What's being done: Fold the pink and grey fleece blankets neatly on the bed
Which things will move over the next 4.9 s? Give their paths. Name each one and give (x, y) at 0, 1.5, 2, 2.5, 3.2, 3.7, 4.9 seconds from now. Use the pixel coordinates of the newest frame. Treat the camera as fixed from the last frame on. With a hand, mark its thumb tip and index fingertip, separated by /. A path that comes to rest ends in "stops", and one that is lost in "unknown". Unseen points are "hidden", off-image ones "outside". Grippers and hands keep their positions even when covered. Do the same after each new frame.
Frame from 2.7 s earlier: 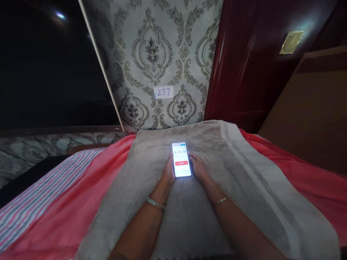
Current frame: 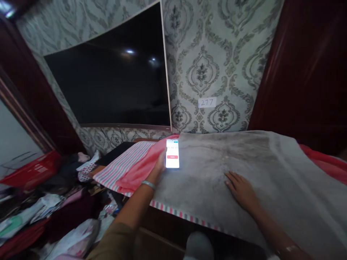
smartphone with lit screen: (172, 154) hidden hidden (131, 156) stops

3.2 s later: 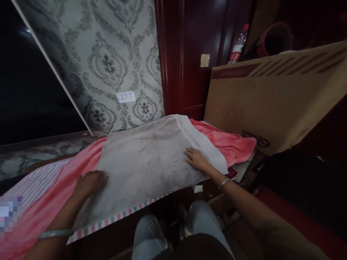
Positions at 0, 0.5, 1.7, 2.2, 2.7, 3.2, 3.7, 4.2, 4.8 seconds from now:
grey fleece blanket: (152, 160) (152, 160) (159, 159) (157, 150) (157, 154) (159, 154) (156, 158) (156, 158) (152, 142)
left hand: (107, 176)/(107, 172) (140, 171)/(139, 162) unknown
right hand: (186, 158)/(184, 151) (196, 155)/(196, 147) (183, 119)/(186, 117) (183, 118)/(184, 117) (183, 122)/(185, 122) (185, 123)/(187, 123) (160, 143)/(158, 138) (189, 143)/(190, 138) (184, 142)/(180, 143)

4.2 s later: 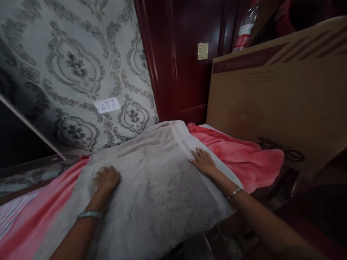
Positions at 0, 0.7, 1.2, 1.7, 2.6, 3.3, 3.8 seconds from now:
grey fleece blanket: (149, 184) (140, 166) (143, 159) (146, 150) stops
pink fleece blanket: (239, 155) (239, 155) (218, 158) (216, 157) (200, 148) (217, 159) (213, 155)
left hand: (127, 170)/(122, 164) (184, 140)/(179, 138) unknown
right hand: (191, 159)/(192, 152) (185, 160)/(179, 160) (198, 138)/(197, 138) (190, 144)/(189, 146) unknown

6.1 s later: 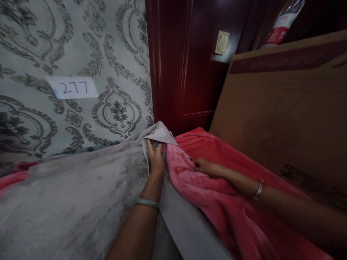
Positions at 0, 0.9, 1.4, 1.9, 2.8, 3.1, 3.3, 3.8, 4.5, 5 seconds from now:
grey fleece blanket: (98, 202) (96, 201) (86, 202) (94, 198) stops
pink fleece blanket: (220, 184) (219, 182) (213, 178) (204, 178) (222, 182) (220, 182) (216, 182) (212, 181) (209, 181) (205, 176)
left hand: (161, 145)/(149, 135) (152, 145)/(157, 141) (116, 141)/(110, 137) (175, 149)/(180, 139) (172, 151)/(176, 149) (172, 152)/(175, 152) (172, 148)/(173, 149) (179, 157)/(181, 153) (180, 166)/(181, 159) (187, 174)/(185, 161)
right hand: (190, 170)/(192, 172) (210, 149)/(206, 146) (221, 134)/(214, 132) (210, 122)/(206, 121) unknown

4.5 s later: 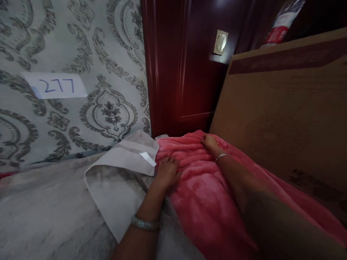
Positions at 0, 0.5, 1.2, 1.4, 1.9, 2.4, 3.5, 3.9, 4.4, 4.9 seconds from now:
grey fleece blanket: (81, 213) (81, 213) (81, 213) (81, 213) (81, 213) (81, 213) (81, 213) (81, 213) outside outside
pink fleece blanket: (211, 188) (206, 183) (222, 188) (219, 185) (219, 186) hidden (232, 195) stops
left hand: (179, 173)/(181, 164) (187, 182)/(185, 166) (185, 175)/(183, 161) (185, 175)/(182, 161) (186, 175)/(182, 160) (186, 176)/(181, 159) (186, 176)/(180, 160) (185, 173)/(180, 159) (157, 183)/(158, 165) (83, 228)/(81, 205)
right hand: (202, 139)/(202, 136) (195, 137)/(194, 132) (271, 189)/(275, 195) (290, 189)/(291, 191) (298, 179)/(289, 175) unknown

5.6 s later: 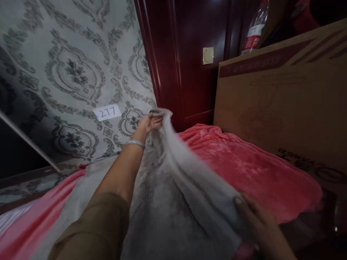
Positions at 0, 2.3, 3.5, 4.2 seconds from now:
grey fleece blanket: (155, 191) outside stops
pink fleece blanket: (249, 166) (249, 166) outside outside

